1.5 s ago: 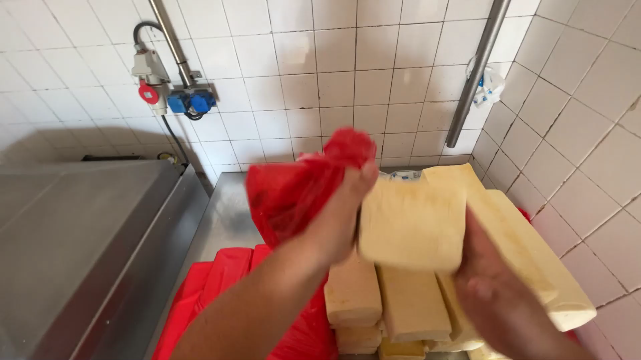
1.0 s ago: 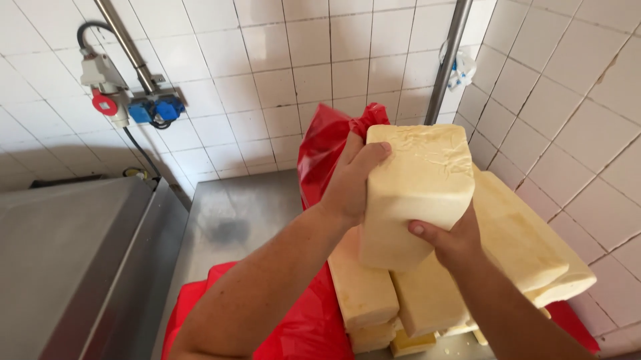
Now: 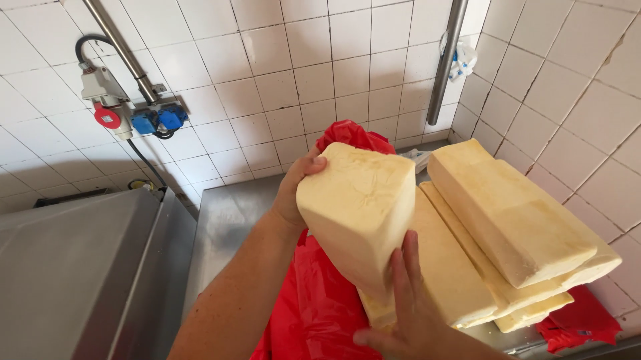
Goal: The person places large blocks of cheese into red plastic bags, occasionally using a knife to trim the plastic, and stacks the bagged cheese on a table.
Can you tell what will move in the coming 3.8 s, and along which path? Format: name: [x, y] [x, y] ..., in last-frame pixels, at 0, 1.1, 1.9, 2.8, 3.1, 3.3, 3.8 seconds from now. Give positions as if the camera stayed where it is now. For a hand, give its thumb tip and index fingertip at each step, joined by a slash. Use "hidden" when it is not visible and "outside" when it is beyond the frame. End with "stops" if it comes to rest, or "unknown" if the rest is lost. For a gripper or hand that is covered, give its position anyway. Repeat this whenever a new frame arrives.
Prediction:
pale yellow cheese block: [359, 215] [435, 224] [434, 225] hidden hidden hidden hidden
red plastic bag: [351, 138] [353, 156] [381, 139] [366, 184] [371, 190] [368, 198] [334, 266]
left hand: [326, 162]/[343, 148] [439, 206]/[416, 177] [406, 202]/[372, 189] [405, 291]/[354, 249] [437, 263]/[361, 220] [435, 278]/[355, 228] outside/[267, 316]
right hand: [357, 339]/[402, 253] [410, 151]/[403, 139] [510, 176]/[430, 150] [449, 257]/[411, 203] [447, 255]/[402, 224] [426, 277]/[386, 226] [331, 344]/[318, 320]

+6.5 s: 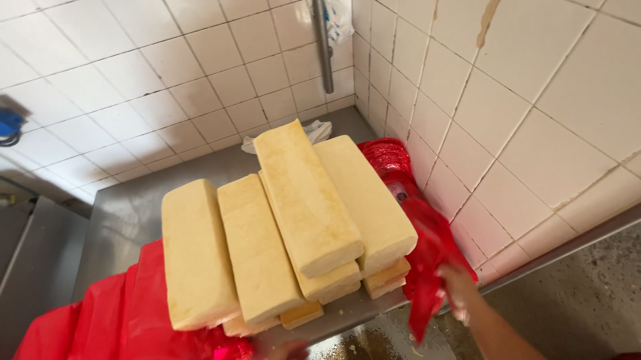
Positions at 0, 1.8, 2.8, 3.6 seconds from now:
pale yellow cheese block: [306, 197] [306, 197] [202, 203] [227, 210]
red plastic bag: [431, 260] [182, 320] [136, 320] [38, 303]
left hand: outside/[304, 341] [255, 279]/[257, 297] [87, 218]/[135, 192] [76, 204]/[96, 183]
right hand: [436, 273]/[428, 263] [356, 209]/[343, 194] [200, 278]/[212, 175] [212, 270]/[215, 202]

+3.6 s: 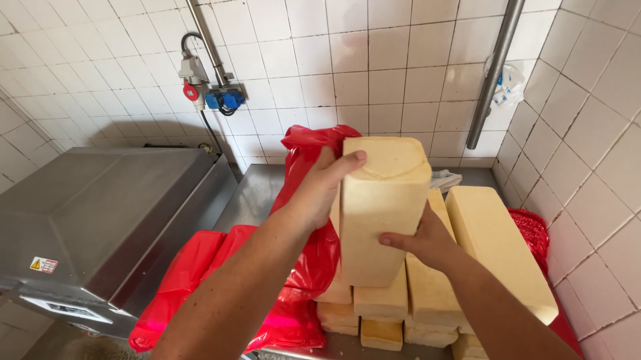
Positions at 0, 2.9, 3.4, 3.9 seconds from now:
red plastic bag: [306, 205] [33, 292] [49, 248] [88, 258]
steel vacuum sealer lid: [95, 210] [73, 189] [101, 176] [116, 158]
left hand: [366, 153]/[355, 148] [101, 262]/[79, 270] [95, 236]/[64, 242] [132, 192]/[98, 202]

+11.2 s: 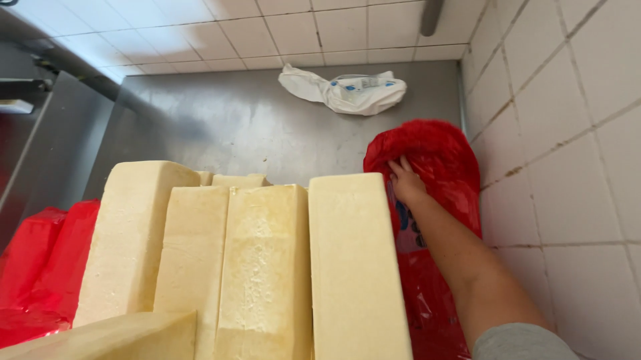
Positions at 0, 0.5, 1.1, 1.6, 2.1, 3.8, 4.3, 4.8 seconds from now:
pale yellow cheese block: hidden hidden outside outside outside [3, 320] hidden hidden
small knife: hidden hidden hidden outside outside outside [405, 349] hidden
stack of flat red plastic bags: [433, 225] [423, 208] [399, 308] stops
right hand: [392, 174]/[388, 161] [380, 146]/[377, 136] [474, 141]/[452, 141] outside outside outside outside/[412, 349] [421, 336]/[417, 325]

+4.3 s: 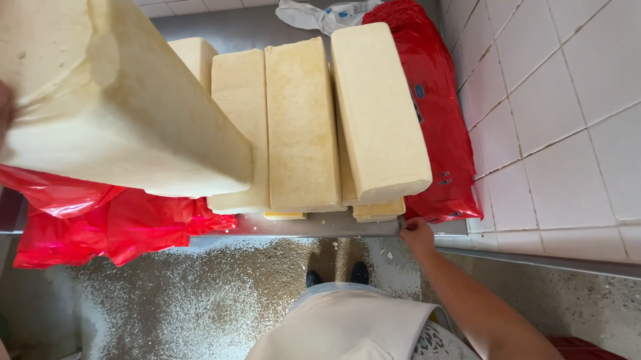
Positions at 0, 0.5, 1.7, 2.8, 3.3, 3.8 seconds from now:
red plastic bag: hidden hidden outside [209, 81] [131, 123] [126, 163]
right hand: [402, 232]/[408, 224] [415, 214]/[411, 207] outside [218, 186]/[213, 165] unknown

